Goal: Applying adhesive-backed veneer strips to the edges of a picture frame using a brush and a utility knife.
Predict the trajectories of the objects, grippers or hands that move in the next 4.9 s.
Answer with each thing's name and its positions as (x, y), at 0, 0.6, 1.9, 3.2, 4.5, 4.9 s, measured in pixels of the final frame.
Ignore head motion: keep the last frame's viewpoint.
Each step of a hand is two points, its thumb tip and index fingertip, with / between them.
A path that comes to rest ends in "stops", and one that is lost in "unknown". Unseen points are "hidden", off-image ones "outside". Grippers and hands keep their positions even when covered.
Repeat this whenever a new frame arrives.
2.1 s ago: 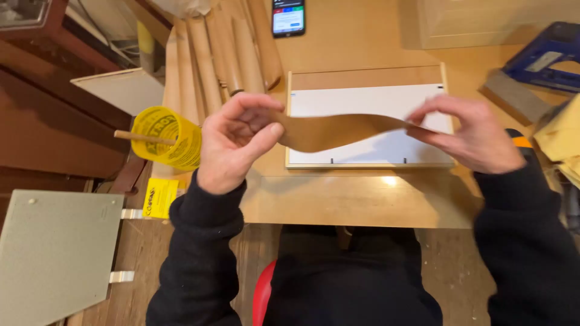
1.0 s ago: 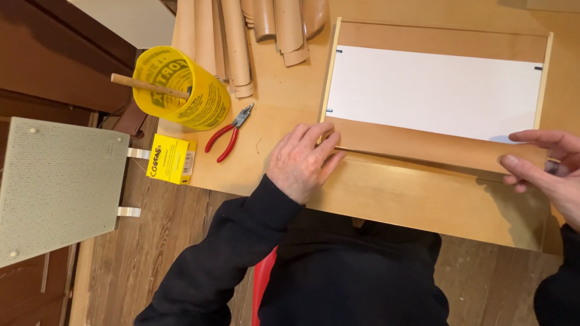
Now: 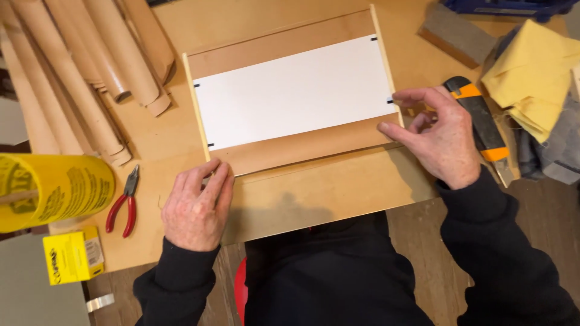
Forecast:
brown veneer strip: (306, 147) (308, 146) (303, 147) (325, 202) (312, 210) (313, 210)
black and orange utility knife: (480, 124) (480, 124) (480, 124) (480, 124) (480, 124) (475, 148)
left hand: (229, 177)/(224, 165) (224, 179)/(220, 167) (222, 178)/(217, 165) (208, 190)/(234, 178) (391, 204)/(398, 188) (384, 212)/(394, 193)
right hand: (385, 129)/(399, 99) (389, 124)/(401, 116) (380, 152)/(376, 131) (413, 234)/(414, 222) (444, 200)/(447, 189) (457, 165)/(484, 142)

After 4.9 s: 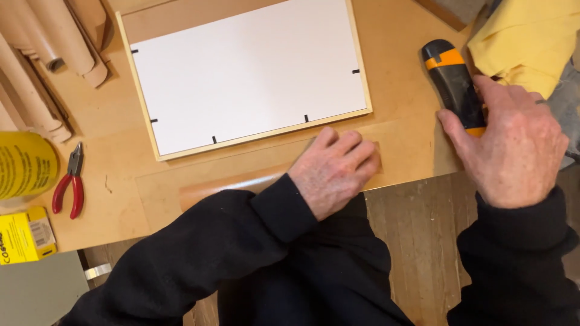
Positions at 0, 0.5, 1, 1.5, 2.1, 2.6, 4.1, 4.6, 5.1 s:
brown veneer strip: (276, 177) (270, 173) (273, 169) (285, 166) (290, 164) (288, 165) (286, 163) stops
black and orange utility knife: (459, 95) (495, 213) (394, 208) (387, 211) (387, 209) (387, 208) (387, 215) (387, 217) (387, 221)
right hand: (446, 117)/(481, 86) (468, 206)/(506, 204) (376, 198)/(394, 195) (376, 196)/(385, 190) (370, 200)/(386, 190) (370, 198)/(385, 188) (370, 206)/(386, 196) (371, 209)/(386, 200) (371, 212)/(386, 203)

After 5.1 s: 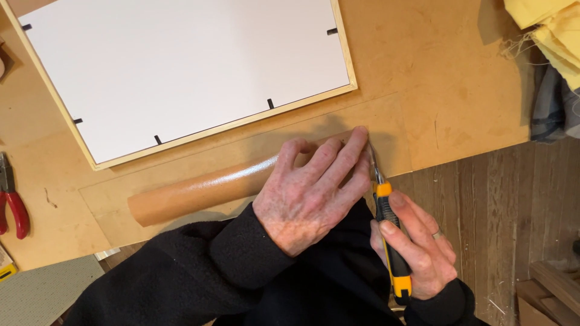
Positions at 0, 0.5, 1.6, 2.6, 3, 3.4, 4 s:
black and orange utility knife: (391, 232) (387, 238) (390, 257) (366, 218) (383, 221) (391, 237) (395, 251)
right hand: (371, 221)/(389, 218) (373, 225)/(390, 224) (382, 243)/(400, 247) (370, 204)/(393, 201) (373, 209)/(392, 208) (373, 223)/(393, 222) (381, 227)/(398, 229)

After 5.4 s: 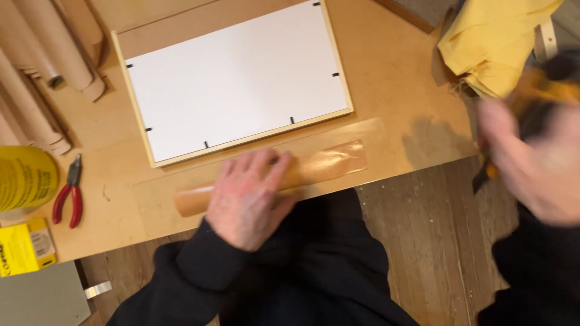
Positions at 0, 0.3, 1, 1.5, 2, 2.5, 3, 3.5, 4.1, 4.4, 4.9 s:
brown veneer strip: (285, 173) (274, 179) (287, 177) (278, 175) (283, 165) stops
black and orange utility knife: (527, 113) (422, 85) (414, 101) stops
yellow plastic cup: (24, 177) (24, 177) (24, 177) (24, 177) (24, 177) (42, 172) (57, 172) (64, 169) (73, 164) (74, 161) (73, 174)
left hand: (295, 197)/(286, 158) (221, 219)/(205, 182) (189, 227)/(157, 194) (166, 217)/(149, 188) (90, 216)/(28, 227) (47, 188)/outside (53, 195)/outside (51, 191)/outside (52, 191)/outside (51, 192)/outside (46, 195)/outside
right hand: (460, 95)/(496, 102) (410, 85)/(452, 76) (389, 161)/(409, 140) (360, 173)/(366, 157) (248, 149)/(248, 125) outside outside outside outside outside outside

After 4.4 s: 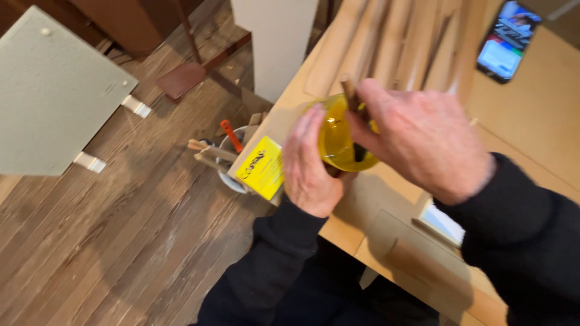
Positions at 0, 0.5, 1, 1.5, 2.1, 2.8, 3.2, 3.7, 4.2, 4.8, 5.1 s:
brown veneer strip: (449, 288) (449, 288) (426, 282) (456, 303) (450, 301) (459, 306) (471, 309) (474, 316) (480, 321) (487, 325) outside
foam brush with wooden handle: (354, 118) (510, 154) outside (491, 323) outside outside outside outside outside outside outside
yellow plastic cup: (344, 133) (328, 137) (333, 121) stops
left hand: (355, 160)/(320, 112) (362, 165)/(300, 113) (420, 287)/(435, 279) (422, 286)/(432, 277) (425, 285)/(432, 280) (423, 286)/(433, 280) (425, 287)/(439, 281) (420, 289)/(436, 283) (421, 292)/(440, 285) (422, 293)/(436, 284) (447, 319)/(460, 315)
right hand: (348, 119)/(376, 109) (569, 140)/(549, 127) outside (478, 318)/(503, 316) outside outside outside outside outside outside outside

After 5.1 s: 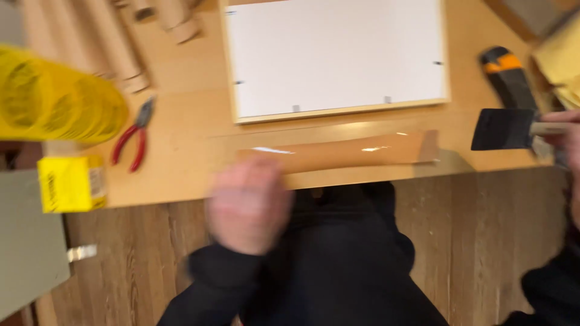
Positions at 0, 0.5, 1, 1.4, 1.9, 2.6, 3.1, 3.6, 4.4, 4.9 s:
brown veneer strip: (335, 153) (292, 149) (317, 162) (320, 160) (331, 158) (363, 139) (336, 149) (359, 162) (263, 171) (299, 133)
foam brush with wooden handle: (539, 129) (285, 148) (181, 164) (244, 154) (276, 150) outside outside stops
left hand: (288, 178)/(285, 168) (374, 204)/(348, 164) (358, 189)/(351, 181) (355, 183)/(346, 160) (356, 185)/(347, 163) (386, 152)/(379, 150) (359, 167)/(358, 145) (371, 177)/(359, 143) (247, 237)/(147, 170) (254, 206)/(207, 158)
right hand: (559, 129)/(545, 128) (283, 165)/(292, 142) (175, 177)/(182, 159) (237, 163)/(244, 146) (273, 160)/(279, 144) outside (247, 114)/(215, 53) (479, 182)/(495, 154) (316, 162)/(305, 170) (410, 115)/(404, 88)

